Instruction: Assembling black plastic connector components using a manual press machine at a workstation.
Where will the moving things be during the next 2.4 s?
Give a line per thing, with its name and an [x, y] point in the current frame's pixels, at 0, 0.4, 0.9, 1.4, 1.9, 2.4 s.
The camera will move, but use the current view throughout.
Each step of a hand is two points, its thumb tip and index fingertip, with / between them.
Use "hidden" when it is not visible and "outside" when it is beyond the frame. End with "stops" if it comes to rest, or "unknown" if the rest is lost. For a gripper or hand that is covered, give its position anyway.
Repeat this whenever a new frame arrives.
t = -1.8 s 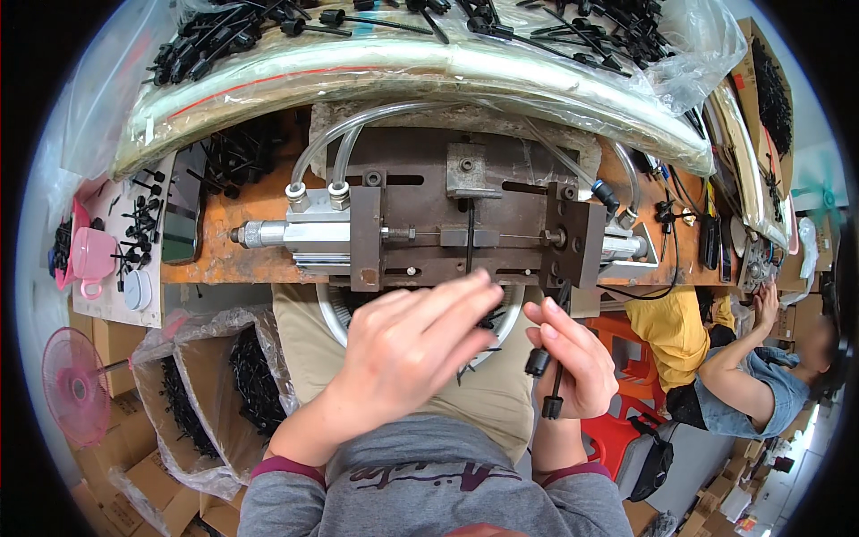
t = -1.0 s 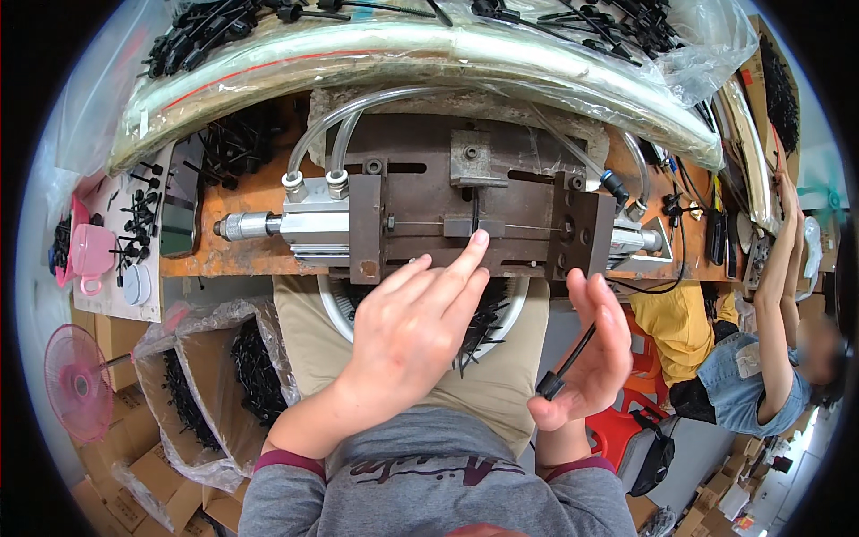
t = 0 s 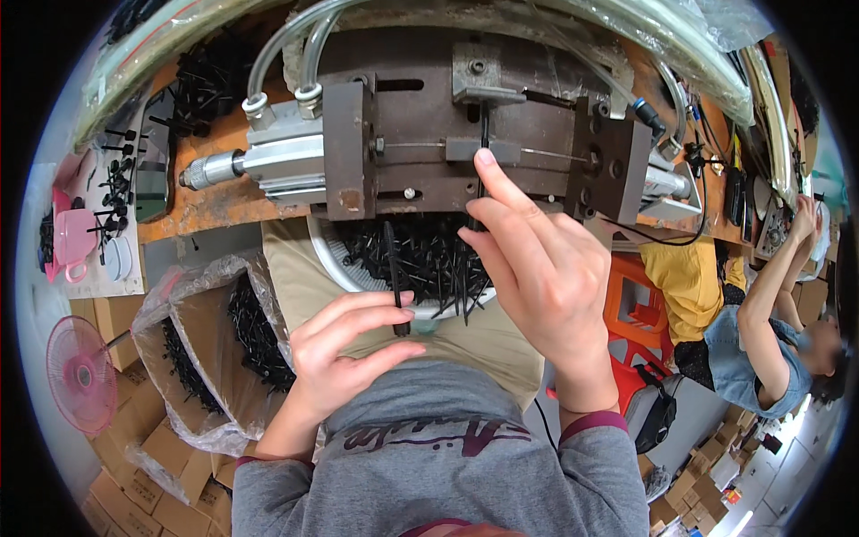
black plastic connector stem: [485, 134] [488, 168] hidden hidden hidden hidden
black plastic connector stem: [396, 279] [360, 285] [380, 316] [402, 349] [413, 349] [404, 348]
black plastic connector stem: hidden hidden [505, 282] [466, 321] [476, 323] [465, 336]
left hand: [407, 335]/[402, 313] [381, 308]/[376, 278] [427, 307]/[427, 271] [448, 351]/[458, 331] [457, 349]/[474, 355] [451, 349]/[470, 368]
right hand: [479, 233]/[491, 215] [465, 285]/[488, 264] [498, 288]/[499, 276] [507, 287]/[495, 288] [504, 283]/[488, 288] [492, 299]/[480, 294]

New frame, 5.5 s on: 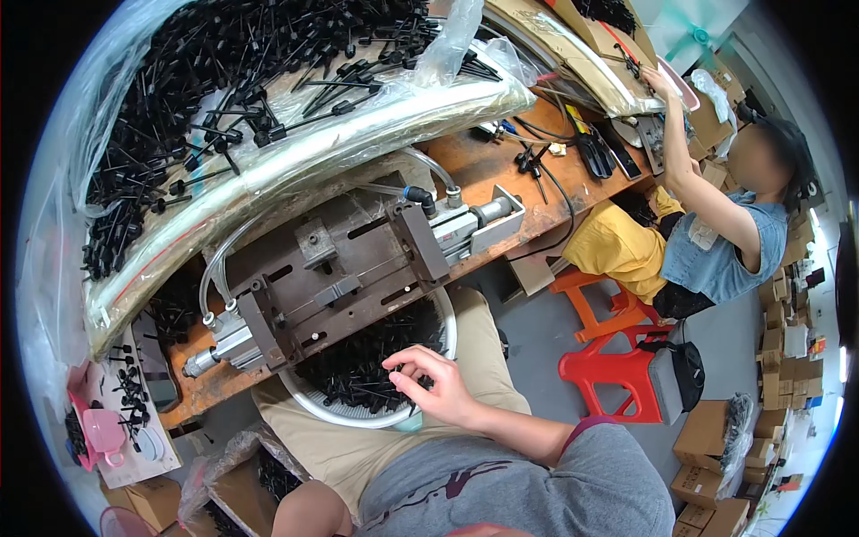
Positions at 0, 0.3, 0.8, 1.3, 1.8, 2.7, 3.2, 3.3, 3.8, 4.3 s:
black plastic connector stem: hidden hidden hidden hidden hidden hidden [474, 65] [473, 66] [358, 351] [370, 362]
right hand: [392, 379]/[386, 366] [392, 379]/[385, 363] [387, 385]/[380, 363] [391, 389]/[383, 367] [317, 78]/[319, 75] [354, 10]/outside [479, 69]/[485, 62] [479, 65]/[483, 60] [396, 345]/[384, 335] [384, 298]/[380, 297]

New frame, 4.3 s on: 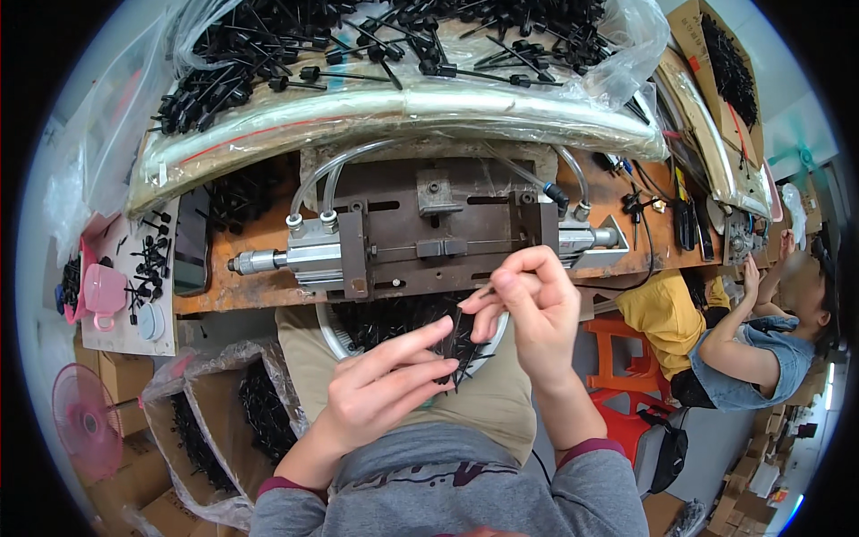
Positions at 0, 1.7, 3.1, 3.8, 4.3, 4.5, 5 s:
black plastic connector stem: [455, 330] [459, 311] [439, 231] hidden hidden hidden hidden
bunch of black connector stems: hidden hidden [559, 125] [552, 282] [523, 319] [505, 331] [517, 322]
black plastic connector stem: hidden hidden hidden [443, 239] [443, 235] [443, 258] hidden
left hand: [444, 386]/[447, 360] [436, 371]/[439, 347] [459, 319]/[451, 276] [444, 320]/[448, 295] [450, 316]/[450, 291] [481, 364]/[489, 334] [444, 323]/[446, 300]
right hand: [498, 275]/[491, 272] [471, 270]/[475, 238] [571, 72]/[545, 81] [575, 243]/[542, 255] [519, 284]/[508, 300] [485, 301]/[480, 313] [514, 296]/[500, 309]

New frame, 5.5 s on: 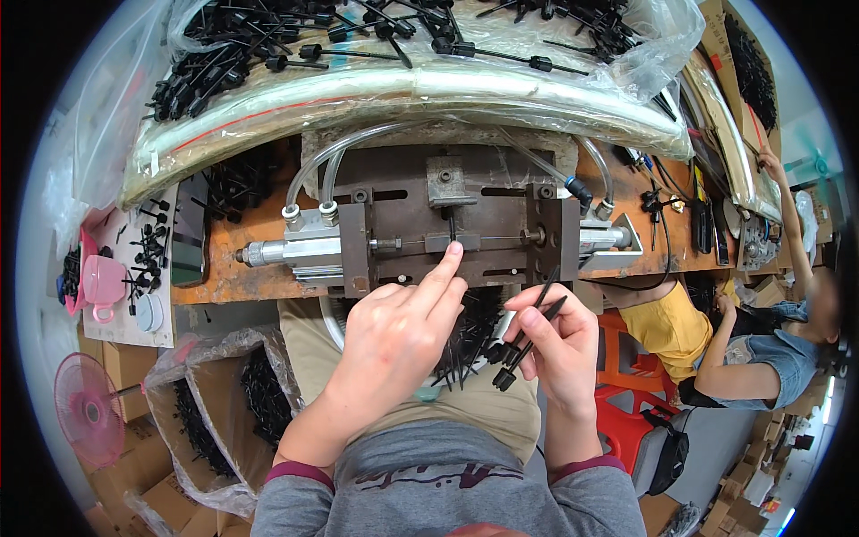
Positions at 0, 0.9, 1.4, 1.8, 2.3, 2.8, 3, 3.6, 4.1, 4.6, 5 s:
black plastic connector stem: hidden [450, 228] [453, 266] hidden hidden hidden hidden hidden hidden hidden hidden
black plastic connector stem: hidden hidden [520, 333] [495, 354] [450, 229] [450, 254] hidden hidden hidden hidden hidden
black plastic connector stem: hidden hidden hidden hidden [535, 322] [514, 313] [469, 273] hidden hidden hidden hidden
black plastic connector stem: hidden hidden hidden hidden hidden hidden hidden hidden hidden [440, 264] [455, 230]
black plastic connector stem: hidden hidden hidden hidden hidden hidden hidden hidden hidden [537, 211] [532, 331]
left hand: [453, 318]/[458, 288] [451, 312]/[456, 287] [475, 396]/[494, 368] [480, 417]/[488, 383] [454, 313]/[452, 291] [486, 378]/[500, 343] [459, 352]/[462, 323] [470, 305]/[463, 294] [493, 346]/[482, 314] [450, 344]/[448, 312] [457, 309]/[457, 288]
right hand: [521, 309]/[509, 305] [533, 318]/[531, 309] [530, 323]/[514, 297] [525, 317]/[521, 297] [539, 310]/[540, 304] [518, 297]/[510, 285] [576, 145]/[580, 116] [548, 65]/[540, 55] [618, 148]/[599, 121] [540, 258]/[533, 246] [577, 301]/[594, 255]

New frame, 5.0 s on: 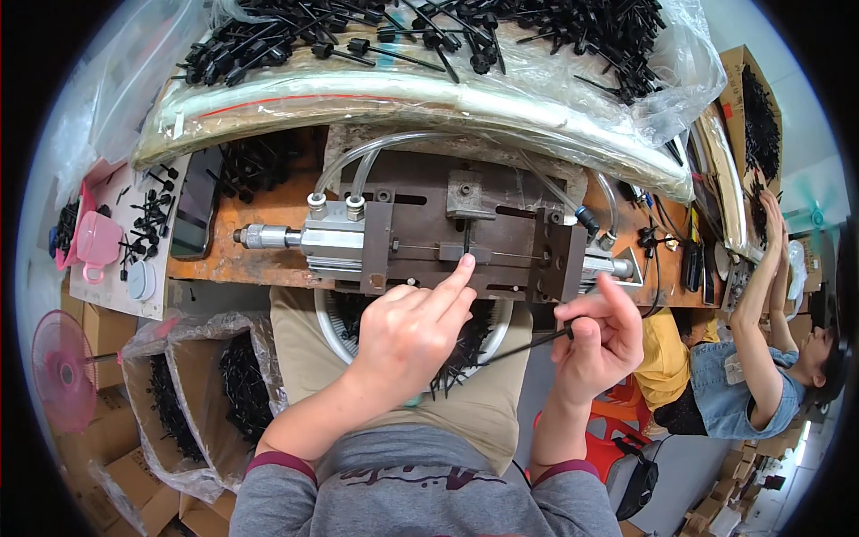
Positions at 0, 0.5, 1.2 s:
black plastic connector stem: [533, 344] [594, 270] [468, 246]
left hand: [459, 316]/[463, 296] [460, 335]/[471, 302] [436, 54]/[450, 48]
right hand: [578, 320]/[597, 280] [596, 312]/[607, 276] [470, 327]/[464, 297]

